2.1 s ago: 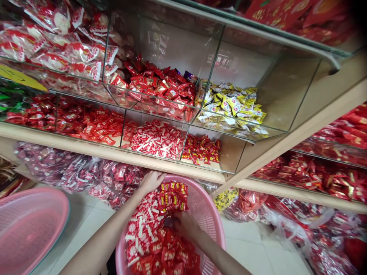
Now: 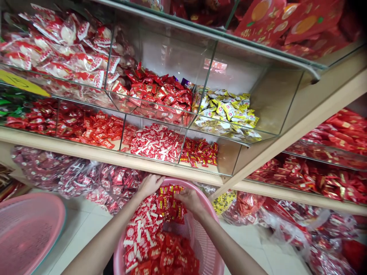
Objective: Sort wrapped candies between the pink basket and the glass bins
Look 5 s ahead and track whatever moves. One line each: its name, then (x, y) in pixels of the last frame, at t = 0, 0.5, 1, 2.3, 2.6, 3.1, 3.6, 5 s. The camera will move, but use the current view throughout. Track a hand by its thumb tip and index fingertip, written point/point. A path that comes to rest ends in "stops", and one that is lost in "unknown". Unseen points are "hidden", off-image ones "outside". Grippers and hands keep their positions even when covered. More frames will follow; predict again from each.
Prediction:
pink plastic basket of candies: (169, 236) (167, 233) (169, 232) (171, 225) stops

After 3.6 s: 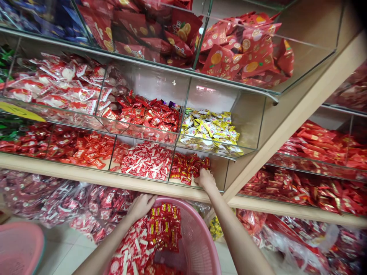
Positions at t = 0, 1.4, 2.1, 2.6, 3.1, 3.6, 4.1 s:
pink plastic basket of candies: (163, 254) (163, 254) (161, 262) (160, 263) (160, 263) (160, 262) (160, 265)
handful of red-and-yellow wrapped candies: hidden (189, 172) (185, 174) (180, 189) (156, 211) (158, 209) hidden
right hand: (198, 180)/(199, 175) (188, 183)/(188, 178) (184, 184)/(183, 177) (176, 195)/(178, 189) (159, 209)/(161, 202) (158, 209)/(161, 203) (155, 228)/(158, 216)

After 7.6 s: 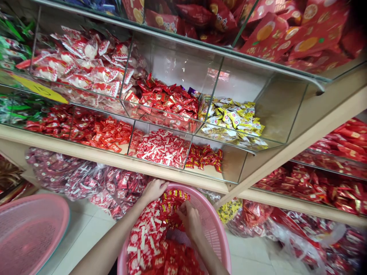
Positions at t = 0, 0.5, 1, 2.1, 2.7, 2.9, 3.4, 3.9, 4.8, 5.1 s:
handful of red-and-yellow wrapped candies: hidden hidden hidden (200, 163) (199, 165) (199, 164) (181, 191) (173, 203) hidden hidden
right hand: (179, 210)/(181, 212) (201, 173)/(201, 177) (197, 168)/(195, 164) (199, 172)/(200, 169) (197, 171)/(198, 167) (197, 171)/(200, 168) (178, 192)/(184, 194) (171, 203)/(176, 203) (174, 208)/(177, 202) (176, 211)/(172, 203)

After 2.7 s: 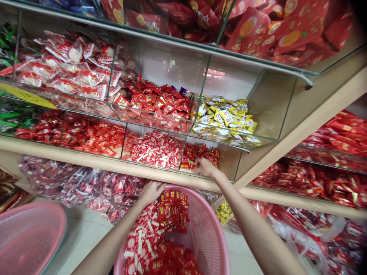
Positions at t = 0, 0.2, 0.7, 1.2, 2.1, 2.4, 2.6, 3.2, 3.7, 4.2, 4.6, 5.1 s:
pink plastic basket of candies: (171, 243) (171, 242) (171, 244) (172, 244) (171, 245) (172, 245) (172, 245) (172, 245) (171, 243) (172, 239) (173, 232) (172, 235)
handful of red-and-yellow wrapped candies: (196, 165) (196, 165) (177, 192) (170, 206) hidden hidden hidden hidden hidden hidden hidden hidden
right hand: (193, 172)/(195, 168) (193, 171)/(197, 169) (174, 195)/(180, 196) (169, 205)/(173, 205) (171, 210)/(174, 204) (173, 214)/(170, 206) (171, 218)/(167, 205) (170, 221)/(164, 211) (167, 218)/(165, 209) (201, 155)/(197, 150) (203, 147)/(203, 145) (193, 154)/(195, 154)

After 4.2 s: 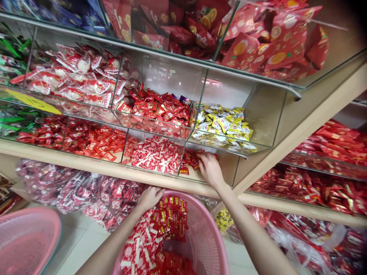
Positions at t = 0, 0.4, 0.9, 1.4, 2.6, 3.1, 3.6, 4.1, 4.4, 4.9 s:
pink plastic basket of candies: (171, 247) (171, 240) (171, 244) (172, 241) (171, 239) (171, 240) (171, 241) (170, 247) stops
handful of red-and-yellow wrapped candies: hidden hidden hidden hidden hidden hidden hidden (194, 169) (196, 168) (180, 208)
right hand: (201, 160)/(197, 156) (202, 153)/(202, 150) (192, 159)/(195, 159) (192, 158)/(193, 159) (195, 168)/(191, 166) (201, 164)/(200, 167) (200, 165)/(197, 162) (193, 174)/(195, 167) (198, 169)/(197, 167) (177, 209)/(175, 203)

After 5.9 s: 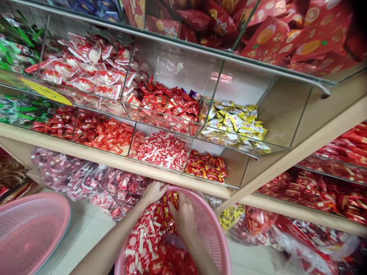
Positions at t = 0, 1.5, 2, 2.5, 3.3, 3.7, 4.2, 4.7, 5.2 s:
right hand: (172, 203)/(176, 193) (180, 240)/(186, 236) (185, 233)/(188, 233) (185, 235)/(188, 232) (155, 208)/(158, 204) (156, 210)/(158, 203) (192, 198)/(195, 210) (192, 198)/(194, 209) (188, 196)/(191, 207)

